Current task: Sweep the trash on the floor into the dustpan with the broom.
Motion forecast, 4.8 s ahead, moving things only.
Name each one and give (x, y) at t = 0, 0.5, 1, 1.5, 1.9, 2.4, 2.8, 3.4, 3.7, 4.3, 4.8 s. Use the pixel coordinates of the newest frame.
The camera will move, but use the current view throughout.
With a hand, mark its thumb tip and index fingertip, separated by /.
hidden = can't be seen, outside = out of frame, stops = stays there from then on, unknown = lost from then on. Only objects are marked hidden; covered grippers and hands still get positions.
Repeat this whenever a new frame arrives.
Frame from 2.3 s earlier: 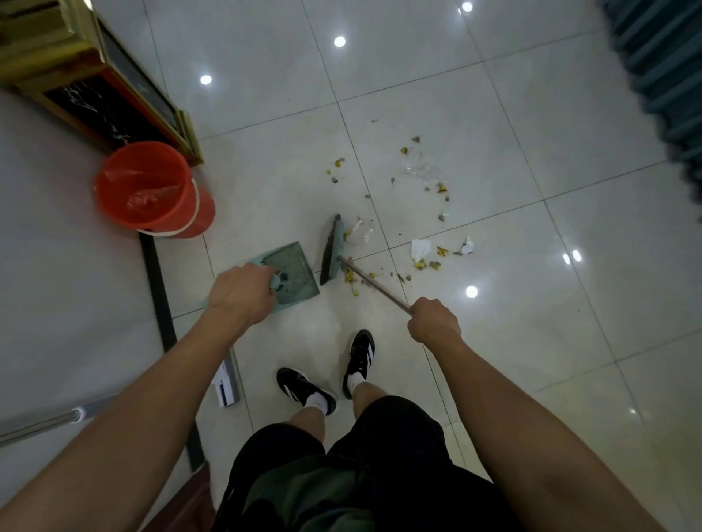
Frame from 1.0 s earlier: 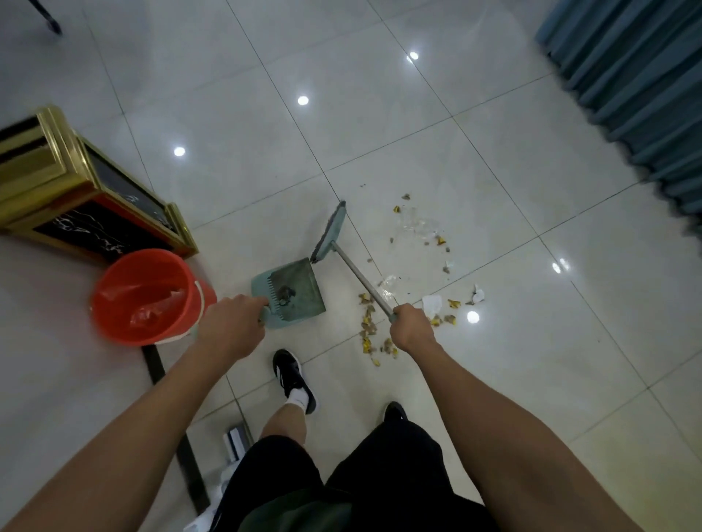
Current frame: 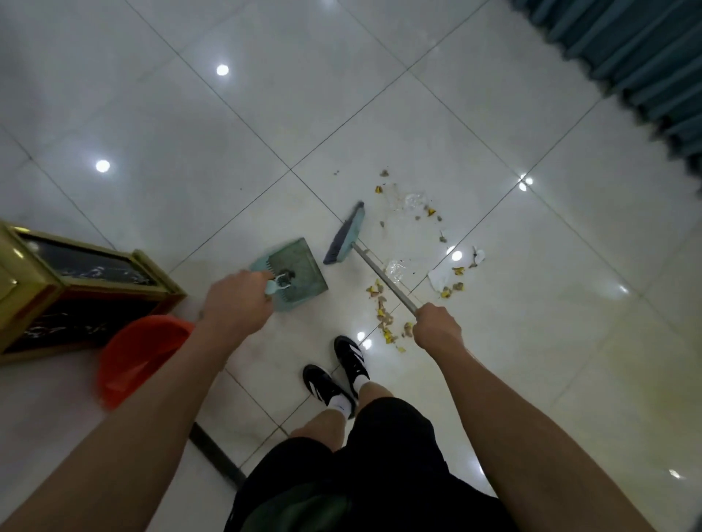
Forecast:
teal broom with metal handle: (355, 245) (367, 208) (315, 132) (316, 131) (366, 200) (375, 226) (345, 254) (410, 265) (419, 213) (388, 84) (399, 117)
teal long-handled dustpan: (290, 274) (329, 245) (253, 167) (252, 140) (292, 174) (317, 245) (287, 239) (354, 260) (351, 225) (327, 81) (344, 79)
pile of peel, paper and plastic scraps: (415, 261) (415, 261) (415, 261) (415, 261) (415, 261) (415, 261) (415, 261) (433, 287) (416, 269) stops
left hand: (269, 290)/(269, 286) (297, 249)/(299, 245) (221, 178)/(224, 178) (239, 145)/(241, 146) (280, 197)/(284, 194) (291, 244)/(297, 239) (274, 245)/(276, 243) (329, 244)/(331, 242) (324, 209)/(325, 209) (299, 73)/(302, 77) (320, 79)/(327, 83)
right hand: (428, 326)/(423, 321) (429, 305)/(422, 297) (353, 217)/(355, 216) (349, 223)/(349, 220) (401, 303)/(399, 297) (413, 344)/(409, 332) (401, 355)/(401, 344) (439, 374)/(438, 367) (432, 337)/(432, 327) (391, 170)/(396, 173) (394, 215)/(397, 216)

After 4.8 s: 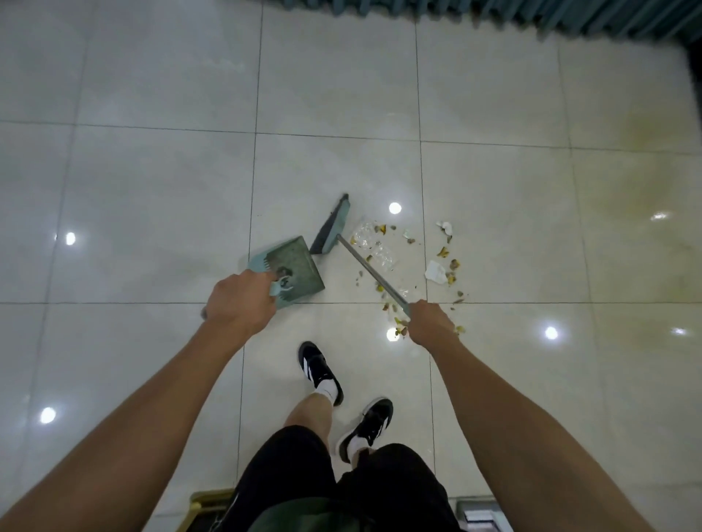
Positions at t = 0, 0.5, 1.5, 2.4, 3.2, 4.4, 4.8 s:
teal broom with metal handle: (340, 237) (428, 322) (418, 205) (438, 282) (481, 175) (452, 310) (504, 325)
teal long-handled dustpan: (287, 272) (374, 342) (372, 216) (379, 286) (420, 156) (431, 254) (469, 237)
pile of peel, paper and plastic scraps: (407, 271) (460, 327) (455, 264) (449, 322) (466, 245) (419, 321) (415, 313)
left hand: (271, 296)/(275, 287) (344, 354)/(351, 339) (343, 217)/(347, 215) (354, 261)/(357, 259) (396, 147)/(399, 146) (424, 224)/(426, 227) (466, 205)/(465, 208)
right hand: (419, 324)/(418, 318) (491, 409)/(488, 401) (442, 301)/(438, 295) (430, 397)/(428, 386) (446, 258)/(444, 257) (388, 382)/(386, 381) (418, 364)/(418, 357)

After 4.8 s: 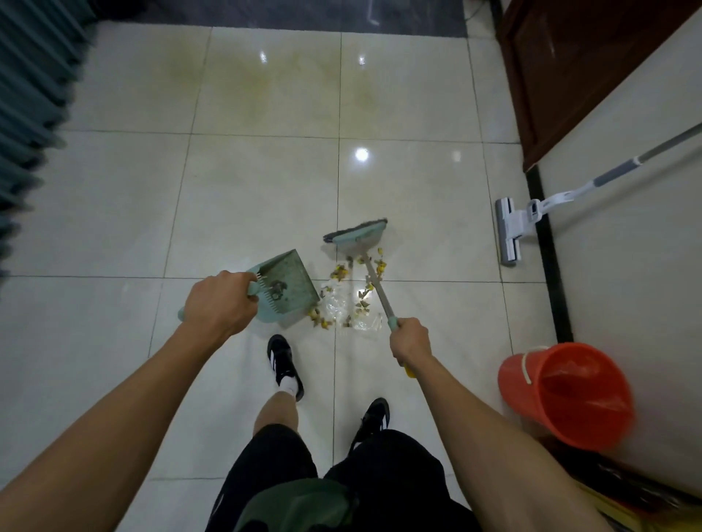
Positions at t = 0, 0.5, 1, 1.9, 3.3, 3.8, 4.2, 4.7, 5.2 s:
teal broom with metal handle: (363, 249) (346, 224) (313, 272) (290, 290) (293, 316) (231, 319) (201, 321) (197, 299) (183, 232)
teal long-handled dustpan: (282, 287) (264, 221) (234, 251) (194, 303) (201, 311) (190, 323) (170, 336) (134, 329) (119, 303)
pile of peel, paper and plastic scraps: (351, 295) (351, 295) (329, 300) (275, 319) (269, 308) (211, 318) (196, 322) (169, 320) (150, 297)
left hand: (249, 291)/(252, 290) (227, 233)/(233, 231) (197, 257)/(204, 255) (156, 303)/(166, 301) (165, 306)/(172, 308) (157, 325)/(163, 323) (140, 333)/(144, 336) (95, 325)/(101, 327) (67, 294)/(60, 300)
right hand: (398, 330)/(392, 326) (341, 300)/(342, 297) (292, 362)/(296, 357) (258, 408)/(264, 409) (274, 429)/(283, 422) (226, 447)/(239, 429) (219, 458)/(234, 436) (223, 423)/(236, 402) (187, 339)/(191, 335)

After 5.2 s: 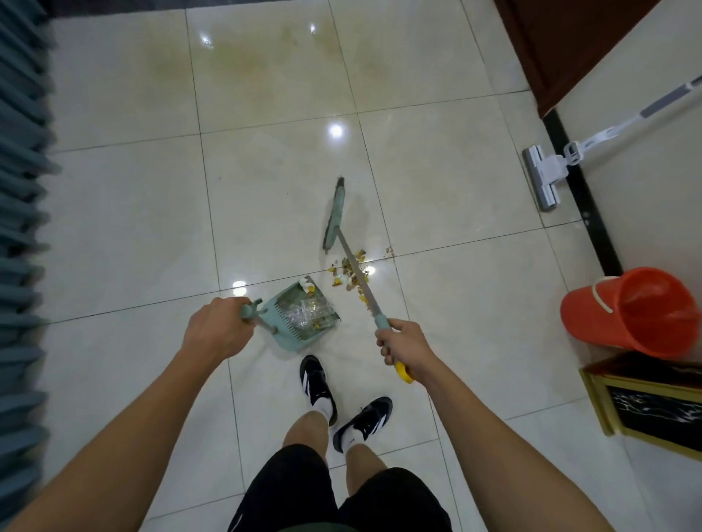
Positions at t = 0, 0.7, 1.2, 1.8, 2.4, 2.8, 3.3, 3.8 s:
teal broom with metal handle: (338, 229) (349, 262) (378, 289) (391, 238) (365, 287) (332, 314) (334, 339) (313, 304)
teal long-handled dustpan: (299, 314) (295, 302) (316, 330) (317, 306) (310, 309) (310, 335) (308, 365) (265, 380)
pile of peel, paper and plastic scraps: (318, 302) (309, 295) (331, 321) (334, 298) (321, 304) (318, 328) (312, 354) (272, 368)
left hand: (247, 316)/(244, 323) (249, 311)/(254, 310) (271, 340)/(277, 333) (272, 309)/(278, 307) (264, 320)/(270, 317) (278, 347)/(279, 344) (265, 385)/(264, 391) (217, 394)/(218, 402)
right hand: (377, 334)/(373, 330) (372, 354)/(374, 343) (423, 399)/(424, 375) (429, 358)/(428, 333) (405, 395)/(402, 381) (403, 432)/(398, 409) (416, 468)/(411, 429) (364, 421)/(364, 400)

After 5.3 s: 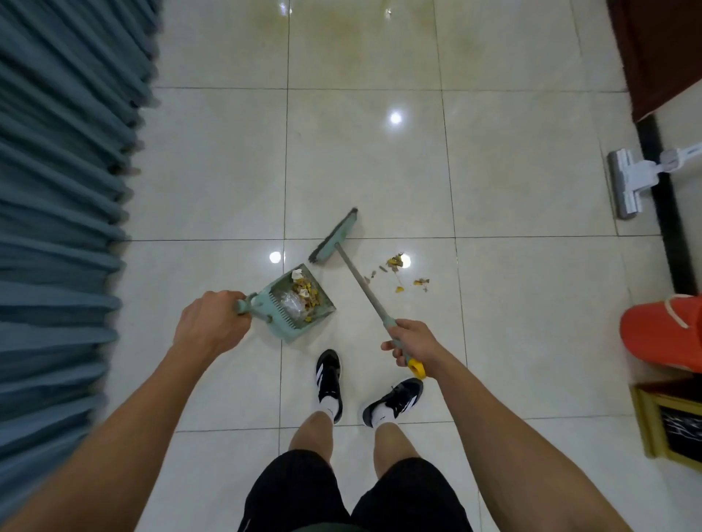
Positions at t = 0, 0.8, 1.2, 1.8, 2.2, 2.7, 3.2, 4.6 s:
teal broom with metal handle: (338, 246) (415, 276) (455, 288) (493, 241) (459, 272) (402, 282) (391, 269) (401, 289)
teal long-handled dustpan: (295, 303) (360, 303) (399, 313) (412, 301) (400, 293) (382, 293) (365, 291) (338, 307)
pile of peel, paper and plastic scraps: (301, 296) (365, 299) (406, 309) (419, 296) (406, 289) (387, 289) (368, 287) (343, 303)
left hand: (243, 310)/(243, 313) (325, 301)/(322, 302) (359, 309)/(359, 311) (371, 298)/(368, 306) (355, 295)/(353, 304) (347, 290)/(346, 295) (327, 288)/(330, 292) (298, 302)/(298, 309)
right hand: (391, 328)/(390, 327) (467, 369)/(462, 366) (512, 384)/(507, 374) (534, 386)/(527, 366) (493, 388)/(489, 379) (468, 408)/(460, 397) (464, 394)/(460, 376) (417, 388)/(423, 372)

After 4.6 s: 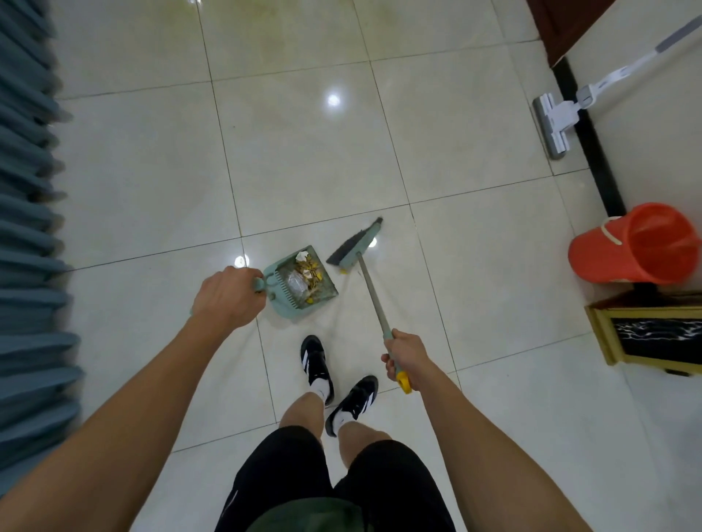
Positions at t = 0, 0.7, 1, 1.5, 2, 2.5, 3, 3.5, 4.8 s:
teal broom with metal handle: (360, 256) (384, 280) (390, 258) (356, 280) (335, 271) (325, 275) (297, 269) (285, 267) (257, 316)
teal long-handled dustpan: (299, 282) (320, 312) (309, 296) (307, 287) (288, 296) (271, 295) (233, 305) (214, 306) (229, 355)
pile of peel, paper and plastic scraps: (304, 277) (325, 307) (314, 290) (313, 283) (294, 291) (277, 289) (239, 298) (220, 298) (231, 348)
left hand: (258, 286)/(259, 292) (274, 310)/(277, 313) (268, 295)/(269, 300) (268, 302)/(274, 300) (246, 309)/(252, 306) (225, 310)/(232, 309) (181, 310)/(184, 316) (157, 311)/(161, 315) (181, 376)/(184, 382)
right hand: (392, 344)/(395, 329) (427, 387)/(428, 375) (421, 386)/(420, 386) (394, 399)/(391, 393) (395, 397)/(391, 390) (370, 395)/(368, 392) (356, 393)/(354, 390) (337, 371)/(339, 368) (363, 412)/(361, 394)

